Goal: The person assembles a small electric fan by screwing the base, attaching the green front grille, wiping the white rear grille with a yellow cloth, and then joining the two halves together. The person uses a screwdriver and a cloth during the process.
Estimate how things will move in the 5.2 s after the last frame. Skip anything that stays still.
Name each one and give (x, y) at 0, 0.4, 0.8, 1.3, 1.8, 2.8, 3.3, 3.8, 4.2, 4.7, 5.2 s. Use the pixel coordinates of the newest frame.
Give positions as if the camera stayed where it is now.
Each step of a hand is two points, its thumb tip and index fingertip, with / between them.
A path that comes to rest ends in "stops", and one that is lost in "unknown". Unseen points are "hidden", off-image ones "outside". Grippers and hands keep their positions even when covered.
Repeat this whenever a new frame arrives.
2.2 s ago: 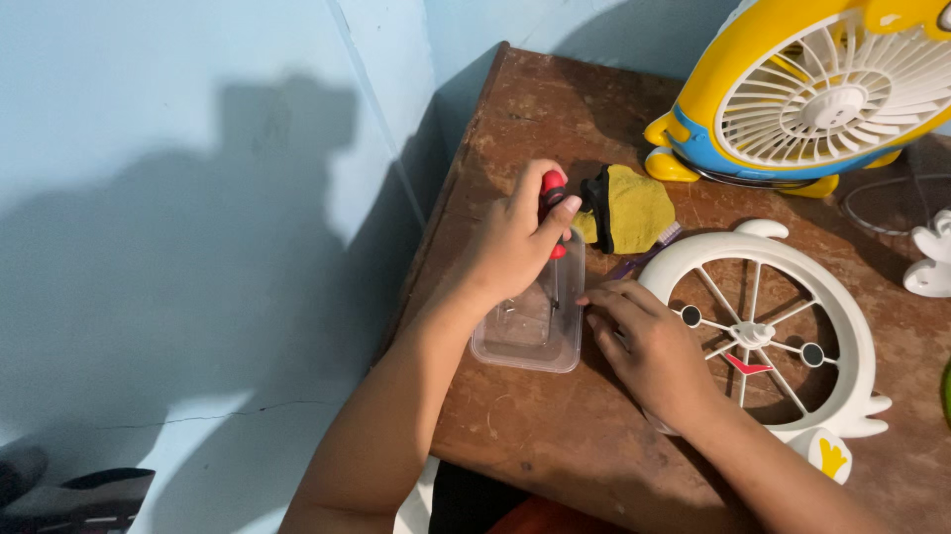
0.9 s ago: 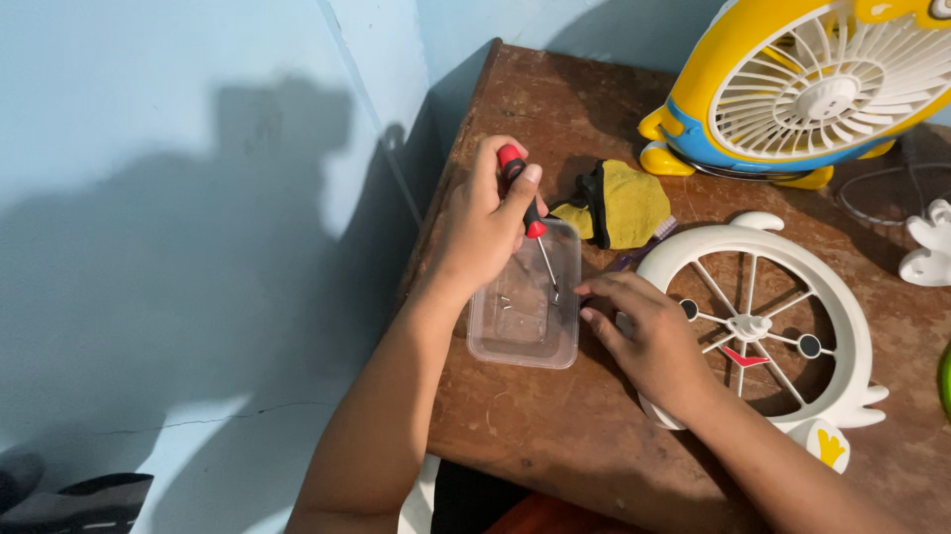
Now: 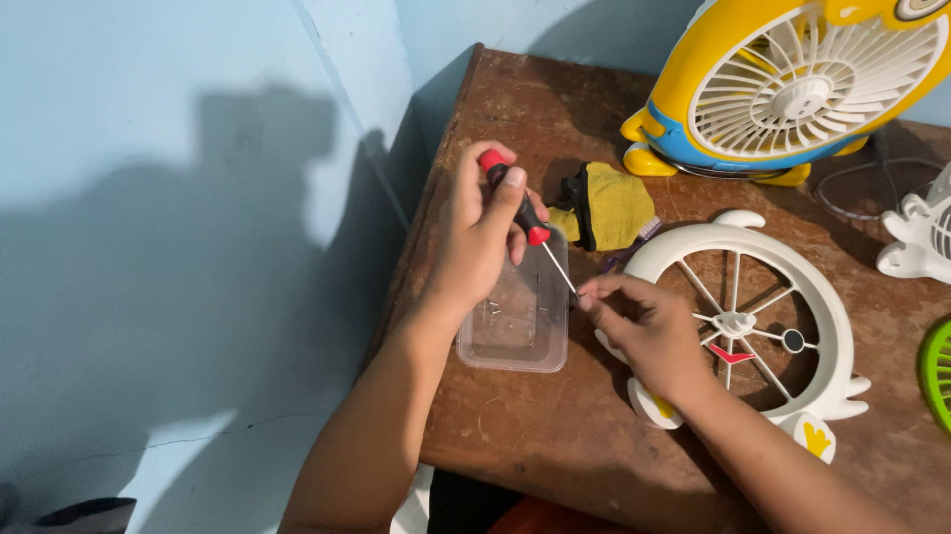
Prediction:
red and black screwdriver: (532, 227) (537, 219) (540, 223) (548, 220) (549, 222) (807, 272) (824, 293) (825, 291) (831, 298) (859, 318) (866, 310)
small metal screw: (576, 297) (614, 271) (617, 275) (650, 258) (660, 265) (808, 352) hidden hidden hidden hidden hidden
white duck-shaped front fan frame: (733, 325) (733, 325) (733, 325) (733, 325) (733, 325) (733, 346) stops
left hand: (514, 171)/(518, 157) (492, 175)/(494, 157) (495, 179)/(497, 160) (493, 188)/(499, 179) (491, 191)/(503, 185) (856, 228)/(822, 193) (874, 268)/(852, 224) (876, 274)/(852, 224) (883, 281)/(864, 231) (884, 313)/(909, 262) (890, 326)/(921, 279)
right hand: (588, 308)/(582, 295) (621, 280)/(619, 270) (621, 282)/(623, 275) (648, 267)/(656, 254) (748, 291)/(735, 272) (809, 315)/(797, 300) (806, 321)/(798, 302) (805, 317)/(795, 299) (805, 317)/(799, 298) (799, 333)/(808, 300) (786, 335)/(791, 308)

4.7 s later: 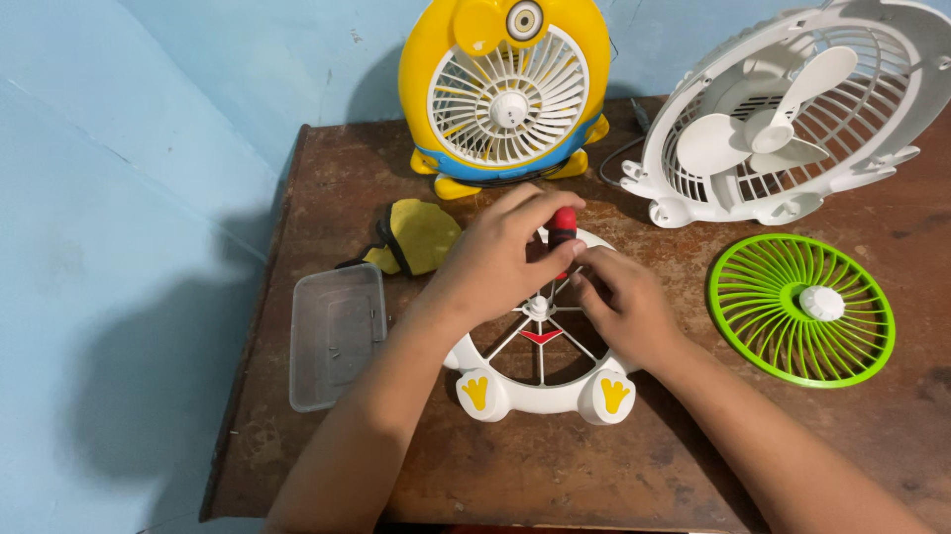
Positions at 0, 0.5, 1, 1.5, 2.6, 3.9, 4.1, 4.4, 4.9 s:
red and black screwdriver: (560, 260) (554, 253) (570, 244) (573, 248) hidden hidden hidden hidden (508, 241)
left hand: (575, 250)/(575, 205) (568, 260)/(575, 217) (575, 250)/(586, 218) (577, 257)/(601, 218) (583, 254)/(607, 204) (580, 264)/(610, 234) (587, 277)/(616, 238) (566, 272)/(578, 205) (504, 215)/(479, 168)
right hand: (576, 283)/(575, 253) (561, 288)/(557, 265) (564, 286)/(563, 263) (562, 291)/(563, 266) (569, 288)/(563, 257) (574, 293)/(568, 278) (569, 293)/(571, 271) (557, 307)/(557, 252) (572, 275)/(563, 263)

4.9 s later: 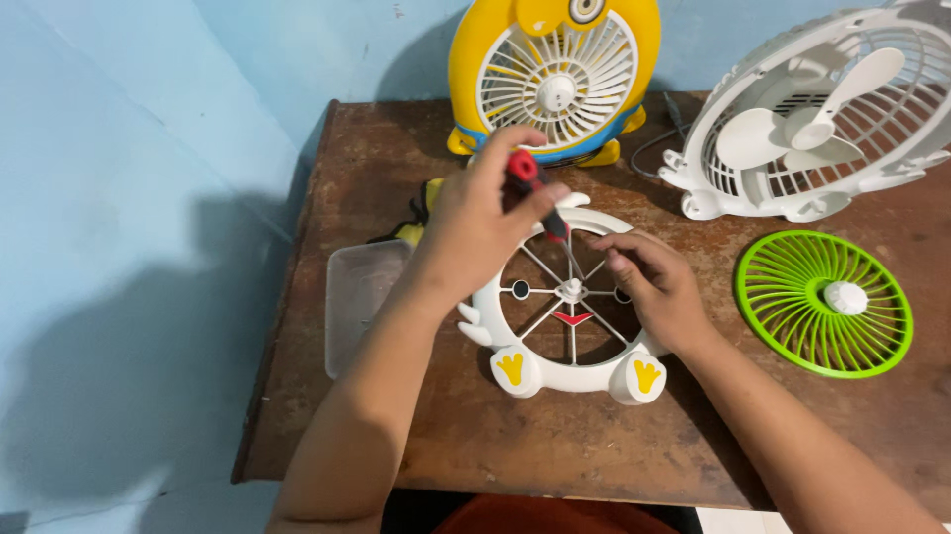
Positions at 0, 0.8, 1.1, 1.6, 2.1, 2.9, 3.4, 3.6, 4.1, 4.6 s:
red and black screwdriver: (551, 223) (468, 304) (457, 315) (449, 305) (441, 295) stops
round green grille: (825, 304) (825, 304) (825, 304) (825, 304) (825, 304) (854, 299) (870, 295) (857, 283) (636, 262) (568, 292)
white round knob: (846, 298) (846, 298) (846, 298) (846, 298) (872, 299) (913, 299) outside (950, 314) (728, 275) (662, 305)
left hand: (563, 194)/(539, 144) (477, 287)/(458, 260) (477, 290)/(461, 261) (512, 276)/(495, 250) (682, 278)/(678, 251) (781, 341)/(811, 247) (789, 342)/(828, 237) (769, 333)/(808, 217) (570, 323)/(582, 198) (501, 340)/(522, 229)
right hand: (611, 261)/(601, 249) (614, 268)/(603, 259) (612, 269)/(604, 258) (619, 282)/(617, 265) (798, 291)/(805, 271) (896, 308)/(926, 282) (946, 319)/outside (939, 311)/outside (715, 286)/(733, 261) (639, 308)/(664, 285)

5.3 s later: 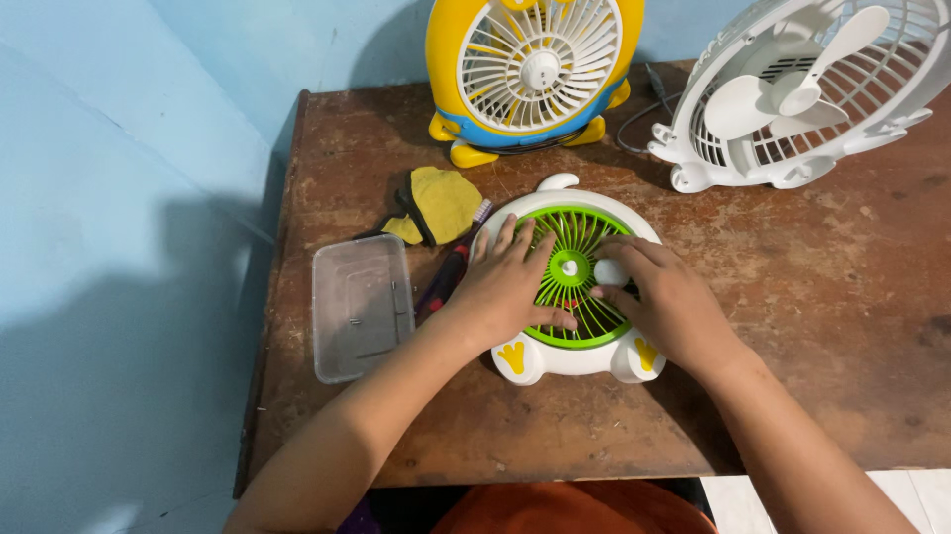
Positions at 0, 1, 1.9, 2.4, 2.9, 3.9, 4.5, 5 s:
white round knob: (609, 273) (572, 257) stops
right hand: (596, 293)/(601, 254) (575, 285)/(566, 238) (587, 260)/(591, 236) (579, 283)/(563, 244) (582, 281)/(559, 243) (567, 283)/(577, 245) (573, 288)/(564, 237) (570, 283)/(561, 244)

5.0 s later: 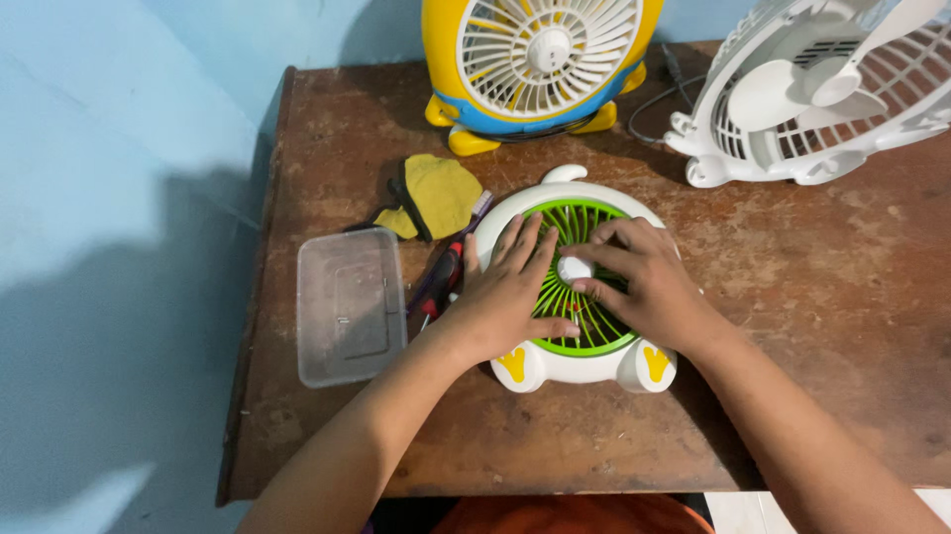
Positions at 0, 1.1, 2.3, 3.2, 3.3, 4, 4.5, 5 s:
white duck-shaped front fan frame: (574, 273) (574, 273) (574, 273) (627, 281) (679, 300) (841, 320) stops
round green grille: (575, 276) (585, 273) (593, 277) (637, 284) (692, 305) (855, 319) (841, 324) (841, 324)
white round knob: (575, 268) (586, 266) (586, 266) (639, 276) (697, 298) (880, 311) stops
white rear fan grille with blades: (832, 80) (832, 80) (832, 80) (832, 80) (832, 80) (832, 80) (843, 81) (752, 113)
left hand: (577, 335)/(548, 230) (573, 272)/(528, 200) (576, 271)/(535, 205) (605, 284)/(584, 219) (636, 304)/(623, 235) (758, 233)/(779, 190) (747, 113)/(749, 30) (654, 134)/(657, 90)
right hand: (574, 294)/(567, 252) (652, 225)/(634, 226) (651, 251)/(661, 215) (717, 256)/(722, 213) (764, 270)/(768, 227) outside outside (880, 149)/(888, 122)

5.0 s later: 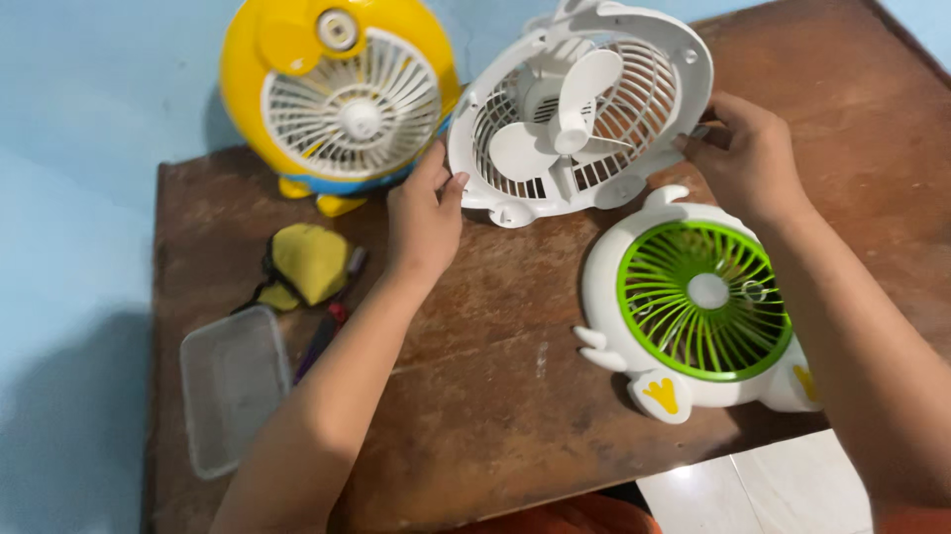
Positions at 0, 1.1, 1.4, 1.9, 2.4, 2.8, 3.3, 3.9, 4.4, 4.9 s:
white rear fan grille with blades: (574, 123) (462, 276) (467, 274) (469, 267) (469, 267) (469, 267) (469, 267) (462, 265) (464, 282) (448, 284)
yellow cloth with black trim: (306, 263) (306, 263) (306, 263) (306, 263) (306, 263) (295, 253) (228, 262) (294, 250) (418, 190) (425, 183)
left hand: (465, 176)/(454, 136) (334, 327)/(344, 287) (330, 326)/(334, 280) (272, 322)/(283, 302) (249, 288)/(230, 259) (291, 275)/(262, 248) (214, 282)/(194, 250) (293, 274)/(257, 234) (396, 197)/(406, 174) (400, 195)/(403, 184)
right hand: (679, 139)/(679, 112) (560, 285)/(546, 253) (575, 285)/(581, 233) (406, 317)/(383, 273) (279, 262)/(256, 234) (306, 258)/(288, 239) (234, 272)/(191, 226) (472, 186)/(461, 131) (475, 199)/(465, 175) (496, 193)/(470, 171)

